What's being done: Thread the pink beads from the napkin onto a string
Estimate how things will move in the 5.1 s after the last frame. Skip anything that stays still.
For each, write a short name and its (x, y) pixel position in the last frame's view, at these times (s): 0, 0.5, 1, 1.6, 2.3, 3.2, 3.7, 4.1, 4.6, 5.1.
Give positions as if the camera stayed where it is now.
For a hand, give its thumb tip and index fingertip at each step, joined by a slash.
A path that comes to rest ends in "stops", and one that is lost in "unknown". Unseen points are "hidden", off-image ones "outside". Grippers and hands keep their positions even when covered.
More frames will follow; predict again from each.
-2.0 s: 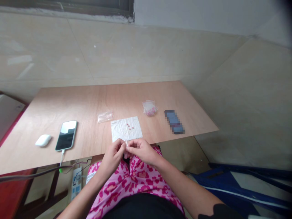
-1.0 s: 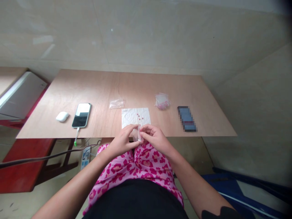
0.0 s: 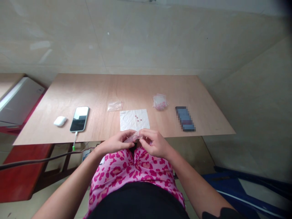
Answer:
small clear zip bag: (133, 137) (135, 129) (131, 138) (125, 120) (131, 118) (117, 118) (118, 114) (123, 117) (128, 117) (120, 109)
left hand: (135, 145)/(140, 138) (130, 133)/(133, 125) (135, 144)/(139, 128) (125, 123)/(126, 118) (132, 115)/(135, 115) (117, 111)/(122, 107) (112, 104)/(118, 103) (126, 119)/(127, 112) (126, 114)/(129, 112) (118, 112)/(119, 106)
right hand: (141, 141)/(135, 141) (142, 140)/(134, 136) (136, 146)/(129, 144) (142, 108)/(136, 108) (139, 109)/(133, 109) (150, 106)/(142, 107) (149, 106)/(141, 108) (148, 107)/(140, 109) (143, 108)/(136, 109) (144, 108)/(138, 108)

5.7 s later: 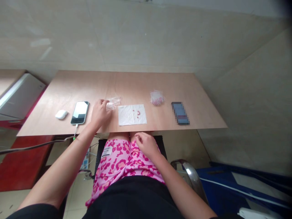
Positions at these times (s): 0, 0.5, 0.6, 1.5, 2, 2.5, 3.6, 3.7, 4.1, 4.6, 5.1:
small clear zip bag: (111, 106) (112, 99) stops
small clear zip bag: hidden hidden hidden (158, 93) (160, 91) (146, 98) (130, 115) (130, 114) (130, 124) (131, 127) (130, 130)
left hand: (110, 109)/(110, 102) (111, 101)/(110, 94) (113, 101)/(112, 94) (118, 110)/(118, 104) (125, 133)/(125, 129) (131, 120)/(132, 119) (123, 116)/(121, 113) (123, 116)/(121, 114) (132, 123)/(131, 132) (131, 128)/(127, 132) (128, 128)/(127, 134)
right hand: (137, 135)/(135, 135) (129, 141)/(128, 142) (129, 141)/(129, 142) (151, 100)/(149, 99) (163, 92)/(161, 93) (151, 102)/(150, 102) (136, 116)/(137, 120) (135, 118)/(137, 122) (128, 129)/(132, 130) (131, 130)/(133, 132) (132, 131)/(128, 131)

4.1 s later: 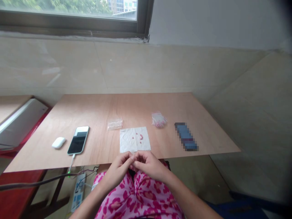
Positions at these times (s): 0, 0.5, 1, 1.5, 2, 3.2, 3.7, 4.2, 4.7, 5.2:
small clear zip bag: (133, 159) (134, 162) (133, 165) (134, 162) (133, 165) (132, 154) (132, 163) (130, 165) (130, 170) (124, 144)
left hand: (136, 157)/(134, 167) (134, 161)/(130, 168) (131, 161)/(129, 169) (137, 170)/(138, 154) (135, 170)/(138, 157) (120, 150)/(124, 143) (137, 168)/(139, 153) (139, 174)/(138, 158) (137, 178)/(142, 165) (128, 148)/(127, 141)
right hand: (131, 164)/(135, 166) (134, 164)/(137, 167) (136, 164)/(131, 165) (137, 162)/(135, 169) (136, 169)/(133, 164) (140, 159)/(136, 150) (136, 165)/(133, 160) (136, 167)/(134, 164) (134, 175)/(129, 164) (146, 132)/(141, 131)

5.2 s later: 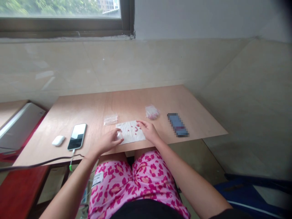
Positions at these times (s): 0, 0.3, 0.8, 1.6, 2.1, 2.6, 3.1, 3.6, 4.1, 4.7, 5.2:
small clear zip bag: (119, 135) (123, 130) (126, 130) (116, 126) (124, 133) (127, 133) (109, 113) (111, 119) stops
small clear zip bag: hidden hidden hidden hidden hidden hidden hidden (149, 110) (148, 112) (126, 136) (126, 151)
left hand: (123, 139)/(122, 133) (124, 134)/(123, 129) (124, 133)/(125, 128) (116, 118)/(121, 117) (120, 130)/(122, 128) (123, 127)/(124, 126) (113, 113)/(112, 108) (117, 121)/(112, 109) (123, 142)/(125, 136) (123, 138)/(126, 142) (126, 149)/(124, 151)
right hand: (138, 123)/(134, 123) (137, 119)/(132, 118) (135, 121)/(130, 120) (137, 120)/(131, 120) (135, 121)/(130, 121) (136, 120)/(130, 120) (140, 120)/(133, 120) (147, 110)/(146, 110) (149, 110)/(148, 111) (130, 136)/(130, 134) (134, 142)/(131, 138)

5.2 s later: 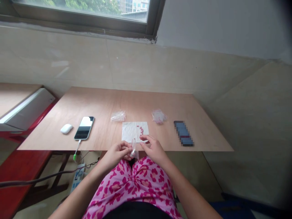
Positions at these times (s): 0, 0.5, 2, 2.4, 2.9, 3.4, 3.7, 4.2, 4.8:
left hand: (135, 149)/(132, 150) (132, 146)/(129, 150) (136, 148)/(134, 152) (134, 150)/(132, 155) (135, 149)/(136, 156) (137, 151)/(133, 158) (136, 149)/(133, 158) (133, 146)/(130, 155) (139, 160)/(139, 143)
right hand: (141, 143)/(139, 139) (143, 139)/(141, 140) (135, 147)/(136, 149) (134, 151)/(136, 153) (133, 149)/(136, 154) (133, 151)/(135, 157) (135, 151)/(136, 156) (134, 153)/(138, 156) (136, 150)/(138, 148)

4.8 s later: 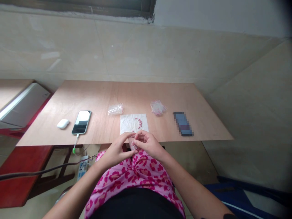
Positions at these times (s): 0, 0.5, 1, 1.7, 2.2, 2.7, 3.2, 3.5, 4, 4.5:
small clear zip bag: (133, 144) (131, 142) (129, 144) (130, 144) (131, 144) (129, 144) (129, 140) (124, 134) (131, 122) (132, 124)
left hand: (137, 152)/(137, 136) (135, 147)/(136, 135) (133, 148)/(136, 133) (136, 149)/(139, 140) (136, 147)/(136, 139) (135, 146)/(134, 141) (130, 145)/(132, 135) (125, 137)/(127, 127) (125, 124)/(129, 119) (124, 119)/(129, 118)
right hand: (133, 143)/(136, 140) (138, 141)/(132, 141) (134, 151)/(127, 142) (138, 146)/(133, 149) (137, 150)/(129, 146) (137, 152)/(128, 140) (139, 143)/(132, 140) (145, 119)/(142, 121) (142, 114)/(136, 113) (142, 115)/(136, 113)

